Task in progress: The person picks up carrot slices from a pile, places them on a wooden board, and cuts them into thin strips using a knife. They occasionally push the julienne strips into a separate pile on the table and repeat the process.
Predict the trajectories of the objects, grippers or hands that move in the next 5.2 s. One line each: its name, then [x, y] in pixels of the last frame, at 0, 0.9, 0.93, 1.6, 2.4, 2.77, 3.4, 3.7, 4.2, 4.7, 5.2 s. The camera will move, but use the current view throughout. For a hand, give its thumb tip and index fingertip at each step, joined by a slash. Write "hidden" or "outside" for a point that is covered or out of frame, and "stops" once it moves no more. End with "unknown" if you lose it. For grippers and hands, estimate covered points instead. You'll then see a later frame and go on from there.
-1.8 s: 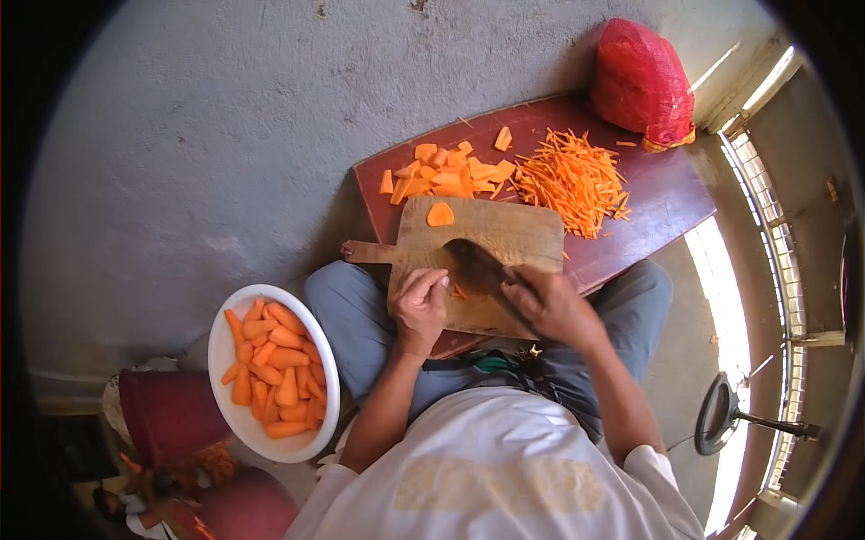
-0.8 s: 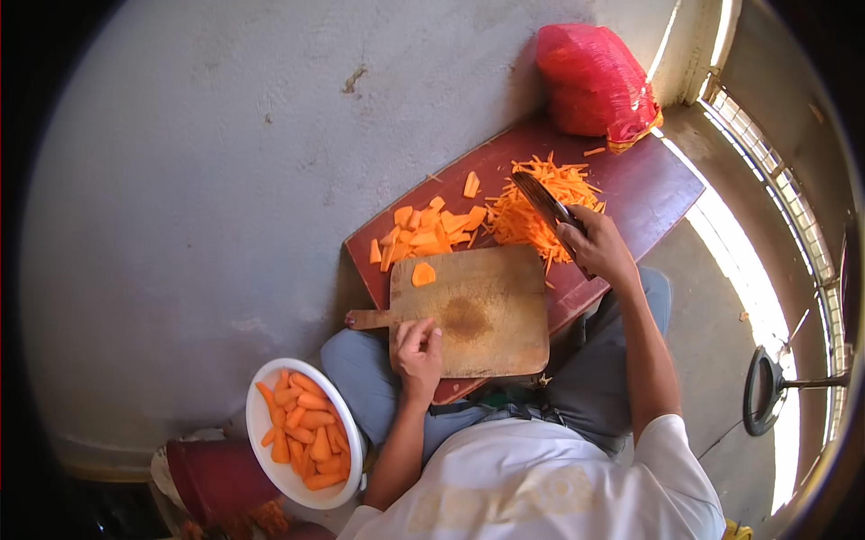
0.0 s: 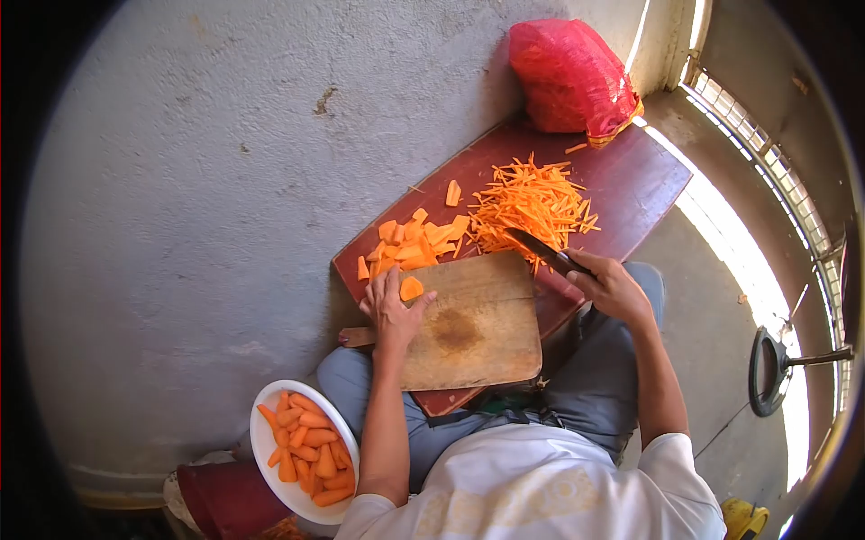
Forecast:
cleaver knife: [547, 254] [512, 259] [513, 258] [537, 217] [534, 213] [500, 246] [523, 243] [549, 233] [547, 211] [567, 241] [570, 244]
wooden cutting board: [459, 321] [465, 341] stops
pile of julienned carrot strips: [530, 207] [528, 206] [528, 206] [538, 180] [532, 177] [529, 190] [529, 190] [534, 187] [534, 182] [545, 189] [545, 189]
left hand: [433, 294]/[394, 266] [442, 313]/[407, 279] [442, 313]/[408, 280] [440, 312]/[408, 284] [434, 309]/[409, 287] [436, 310]/[411, 286] [435, 310]/[411, 287] [435, 310]/[411, 288] [440, 300]/[421, 281] [535, 206]/[519, 169] [519, 204]/[509, 185]
right hand: [572, 275]/[565, 254] [533, 264]/[521, 252] [534, 264]/[523, 252] [552, 222]/[551, 218] [544, 218]/[541, 206] [517, 246]/[509, 232] [539, 248]/[539, 244] [566, 241]/[567, 235] [566, 223]/[567, 224] [582, 280]/[578, 261] [590, 284]/[586, 265]

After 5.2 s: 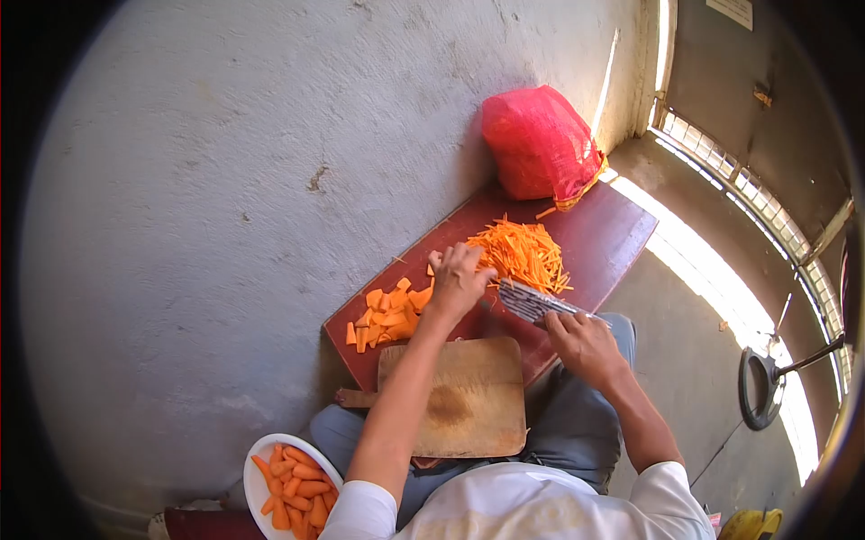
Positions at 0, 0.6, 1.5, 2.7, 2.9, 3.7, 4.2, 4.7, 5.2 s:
cleaver knife: [538, 305] [537, 321] [530, 340] [509, 384] [510, 383] [492, 311] [505, 331] [495, 329] [462, 373]
wooden cutting board: [450, 398] [450, 398] [450, 398] [432, 393] [433, 394] [435, 393] [440, 400] [448, 407] [450, 404]
rounded carrot slice: [402, 360] [402, 360] [402, 360] [402, 360] [402, 360] [407, 360] [420, 364] [422, 374] [431, 378]
left hand: [492, 272]/[483, 255] [508, 297]/[497, 272] [470, 306]/[466, 294] [389, 368]/[369, 348] [402, 373]/[378, 349] [410, 371]/[396, 357] [423, 376]/[410, 360] [427, 388]/[412, 374] [438, 389]/[432, 381]
right hand: [558, 339]/[553, 322] [549, 354]/[543, 331] [550, 364]/[548, 343] [521, 387]/[520, 396] [521, 387]/[521, 392] [513, 304]/[508, 313] [522, 331]/[521, 341] [509, 325]/[508, 333] [482, 392]/[485, 380]

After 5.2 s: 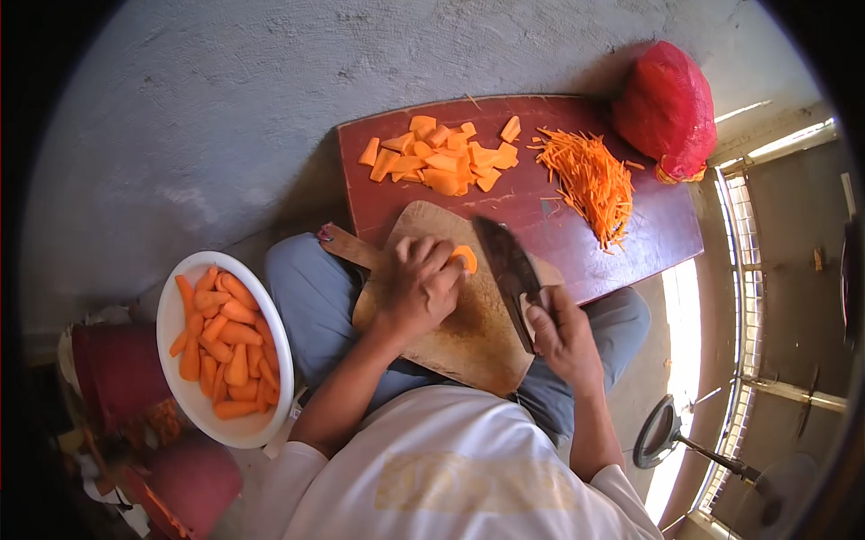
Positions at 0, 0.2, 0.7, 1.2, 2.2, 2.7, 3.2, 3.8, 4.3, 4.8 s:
cleaver knife: [512, 277] [506, 293] [501, 319] [491, 300] [473, 288] [476, 298] [471, 294] [483, 304] [603, 227] [539, 274]
rounded carrot slice: [464, 259] [469, 272] [474, 274] [473, 274] [469, 273] [467, 273] [470, 271] [457, 285] [563, 207] [563, 207]
left hand: [464, 276]/[461, 264] [466, 288]/[464, 276] [464, 303]/[462, 297] [458, 304]/[469, 285] [448, 302]/[467, 281] [442, 294]/[451, 286] [443, 300]/[448, 292] [435, 284]/[434, 288] [444, 276]/[442, 278] [483, 171]/[487, 145]
right hand: [529, 313]/[532, 298] [518, 341]/[523, 302] [511, 368]/[521, 327] [500, 347]/[507, 315] [485, 333]/[490, 300] [489, 345]/[493, 313] [484, 345]/[491, 314] [500, 346]/[502, 318] [610, 241]/[609, 235] [551, 297]/[548, 269]

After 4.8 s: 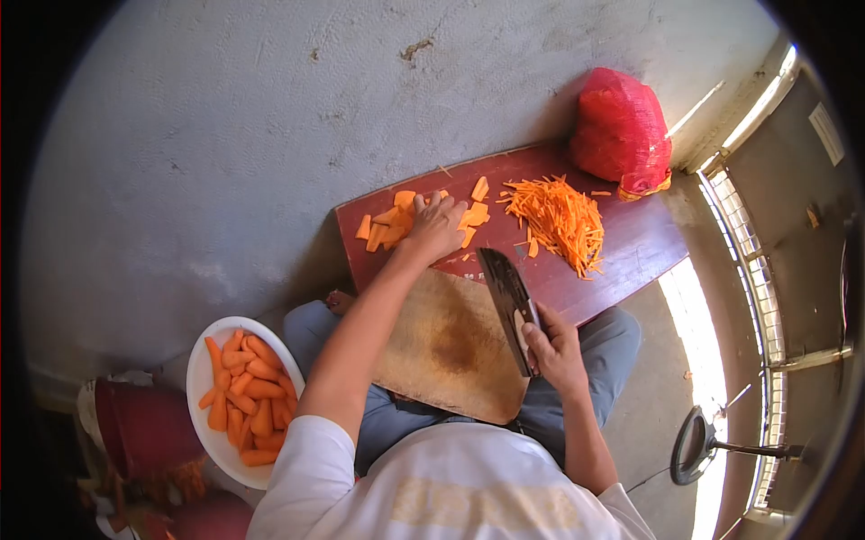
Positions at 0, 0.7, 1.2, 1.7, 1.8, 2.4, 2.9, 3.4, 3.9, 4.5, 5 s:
cleaver knife: [511, 306] [497, 333] [485, 347] [475, 331] [482, 342] [470, 338] [461, 325] [465, 345] [458, 332] [459, 333] [466, 335]
oblong carrot slice: [441, 198] [456, 323] [457, 322] [458, 319] [458, 317] [459, 317] [459, 318] [455, 318] [458, 317] [458, 316] hidden
left hand: [459, 230]/[460, 207] [460, 343]/[453, 328] [461, 342]/[464, 327] [456, 353]/[460, 331] [454, 349]/[460, 329] [445, 349]/[459, 328] [441, 351]/[456, 330] [440, 350]/[450, 331] [437, 350]/[449, 333] [436, 344]/[450, 331] [421, 316]/[418, 311]
right hand: [524, 324]/[520, 301] [511, 363]/[513, 344] [498, 381]/[501, 349] [488, 366]/[493, 344] [491, 376]/[495, 356] [481, 376]/[484, 350] [476, 369]/[478, 343] [475, 379]/[479, 354] [472, 367]/[474, 341] [474, 367]/[477, 348] [492, 357]/[490, 336]

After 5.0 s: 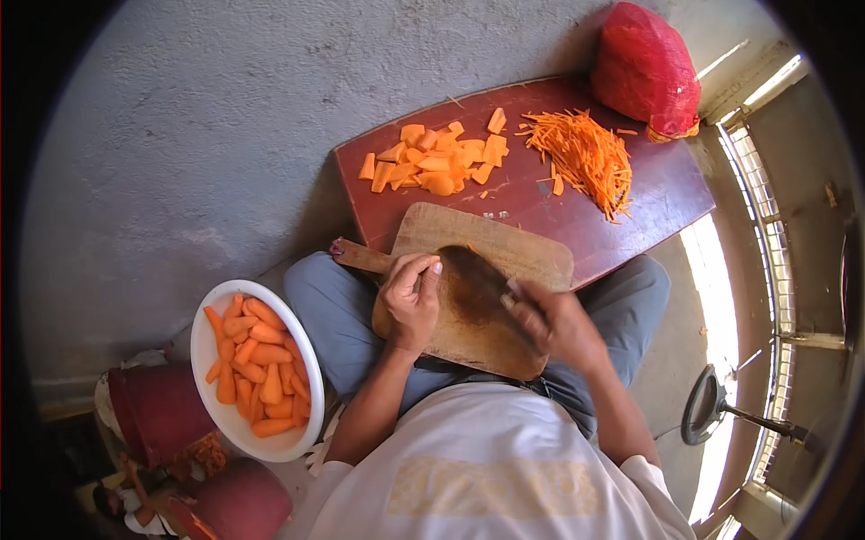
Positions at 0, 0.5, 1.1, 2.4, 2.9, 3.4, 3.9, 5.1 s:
cleaver knife: [489, 283] [564, 211] [541, 259] [496, 270] [500, 299] [488, 287] [493, 294] [475, 276]
broad carrot slice: [495, 148] [495, 148] [499, 142] [471, 269] [473, 269] [475, 265] [474, 264] [474, 258]
left hand: [437, 263]/[433, 257] [448, 208]/[442, 188] [494, 157]/[494, 132] [472, 289]/[468, 267] [454, 292]/[466, 281] [458, 287]/[471, 278] stops
right hand: [519, 309]/[516, 285] [577, 228]/[574, 218] [558, 265]/[547, 263] [515, 306]/[511, 274] [515, 351]/[520, 316] [501, 330]/[503, 302] [505, 330]/[506, 300] [488, 314]/[493, 290]

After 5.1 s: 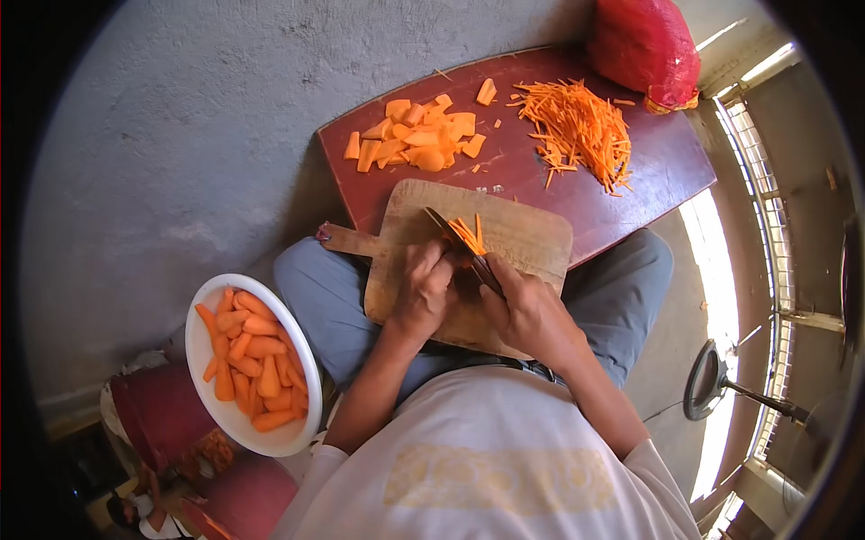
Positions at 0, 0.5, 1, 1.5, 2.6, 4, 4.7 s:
cleaver knife: [469, 255] [480, 268] [477, 274] [464, 251] [465, 256] [554, 185] [529, 200]
left hand: [449, 270]/[467, 252] [452, 274]/[466, 257] [452, 272]/[463, 254] [453, 274]/[464, 253] [452, 268]/[462, 254] [455, 195]/[456, 187] [462, 118]/[463, 109]
right hand: [485, 296]/[489, 270] [491, 309]/[493, 277] [492, 316]/[492, 285] [478, 289]/[476, 258] [482, 296]/[488, 272] [574, 198]/[561, 186] [549, 204]/[535, 193]

